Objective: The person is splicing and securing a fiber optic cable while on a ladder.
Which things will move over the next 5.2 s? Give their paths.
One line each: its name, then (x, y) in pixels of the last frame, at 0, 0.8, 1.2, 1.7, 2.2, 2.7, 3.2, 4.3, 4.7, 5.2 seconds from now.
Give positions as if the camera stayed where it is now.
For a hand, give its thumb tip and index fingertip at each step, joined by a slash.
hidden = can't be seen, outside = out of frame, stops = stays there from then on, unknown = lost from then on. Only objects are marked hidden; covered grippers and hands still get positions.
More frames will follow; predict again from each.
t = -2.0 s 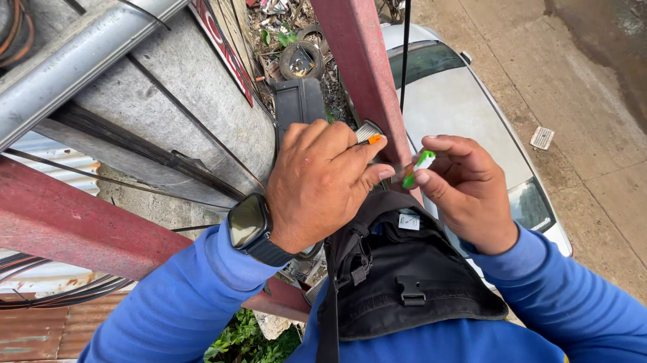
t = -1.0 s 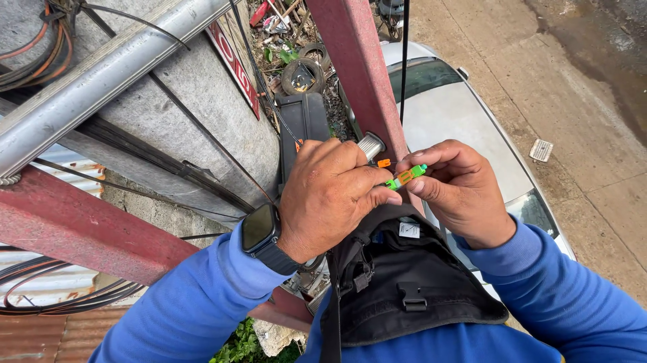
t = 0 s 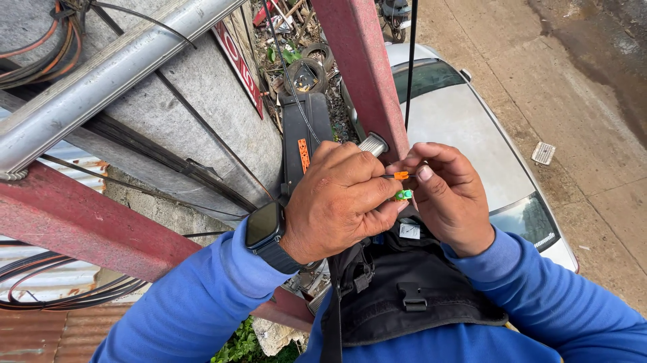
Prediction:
green and white fiber connector: (403, 195) (330, 190) (217, 115) (216, 129) (206, 120) outside outside outside outside (175, 16)
thin black fiber cable with orange tip: (399, 175) (470, 139) (268, 171) (266, 153) (250, 134) outside outside outside outside outside
left hand: (401, 210)/(397, 191) (353, 213)/(344, 179) (246, 129)/(225, 66) (239, 132)/(234, 119) (224, 132)/(228, 100) outside outside outside (156, 1)/outside (174, 17)/outside
right hand: (425, 175)/(422, 152) (458, 146)/(459, 131) (262, 161)/(237, 148) (243, 176)/(213, 130) (241, 162)/(208, 123) outside outside outside outside outside

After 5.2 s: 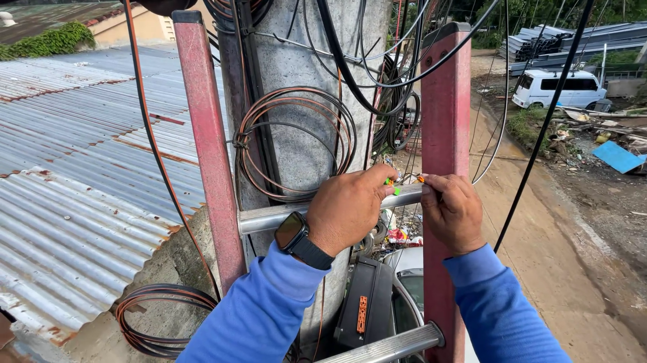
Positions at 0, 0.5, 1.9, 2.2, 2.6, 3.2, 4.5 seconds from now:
green and white fiber connector: (391, 186) hidden (384, 187) (380, 186) (393, 174) (387, 174) (366, 163)
thin black fiber cable with orange tip: (422, 179) (426, 174) (413, 174) (410, 173) (436, 176) (440, 181) (419, 184)
left hand: (392, 186)/(392, 174) (384, 193)/(388, 185) (378, 185)/(373, 175) (377, 185)/(372, 174) (386, 174)/(391, 161) (385, 176)/(386, 164) (360, 167)/(359, 152)
right hand: (423, 185)/(426, 178) (426, 180)/(430, 175) (406, 191)/(408, 181) (400, 195)/(404, 179) (396, 200)/(412, 182) (406, 208)/(415, 192) (424, 188)/(435, 182)

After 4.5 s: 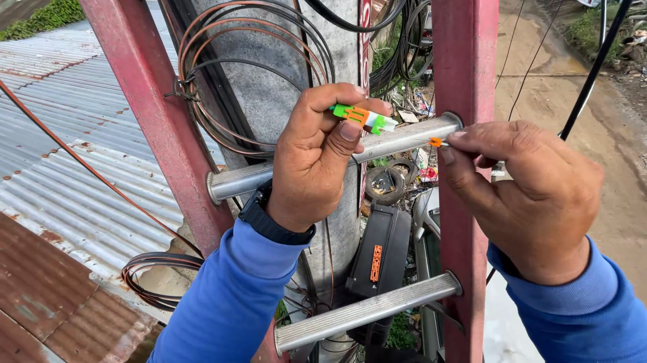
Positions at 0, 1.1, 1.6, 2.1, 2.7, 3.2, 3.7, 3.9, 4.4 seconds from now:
green and white fiber connector: (364, 118) (363, 124) (367, 126) (371, 127) (375, 131) (371, 124) (372, 124) (374, 125) (384, 127)
thin black fiber cable with orange tip: (439, 143) (426, 133) (421, 134) (414, 134) (408, 135) (402, 128) (405, 130) (406, 131) (432, 132)
left hand: (356, 126)/(355, 103) (350, 139)/(349, 116) (353, 141)/(352, 118) (359, 140)/(357, 119) (365, 141)/(363, 121) (360, 136)/(363, 116) (362, 133)/(363, 117) (365, 133)/(368, 119) (376, 138)/(374, 122)
right hand: (446, 148)/(463, 139) (450, 148)/(460, 142) (448, 150)/(453, 142) (439, 150)/(449, 139) (439, 145)/(436, 134) (437, 139)/(428, 127) (439, 140)/(430, 129) (446, 147)/(432, 131) (389, 163)/(419, 122)

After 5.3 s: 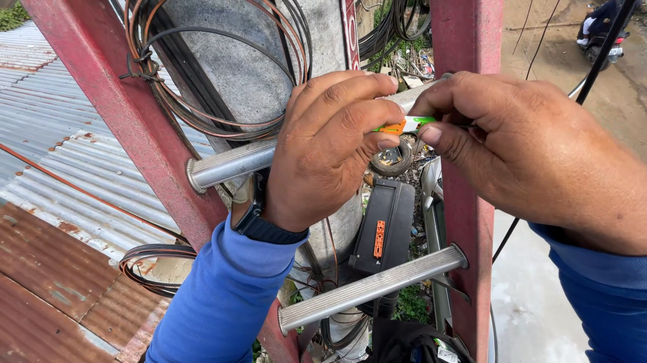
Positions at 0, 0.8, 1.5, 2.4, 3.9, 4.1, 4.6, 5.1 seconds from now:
green and white fiber connector: (406, 125) (435, 135) (432, 147) (425, 186) (498, 96) (495, 96) (498, 94) (510, 27)
thin black fiber cable with orange tip: (460, 124) (479, 129) (539, 71) (481, 131) hidden hidden hidden hidden
left hand: (400, 136)/(391, 117) (392, 167)/(393, 145) (404, 172)/(385, 167) (409, 247)/(428, 217) (233, 209)/(194, 177) (232, 207)/(197, 177) (226, 204)/(194, 172) (225, 202)/(191, 172)
right hand: (423, 138)/(431, 118) (454, 146)/(450, 123) (448, 149)/(452, 132) (437, 170)/(435, 166) (462, 86)/(484, 95) (470, 83)/(482, 96) (485, 74)/(481, 90) (493, 5)/(483, 46)

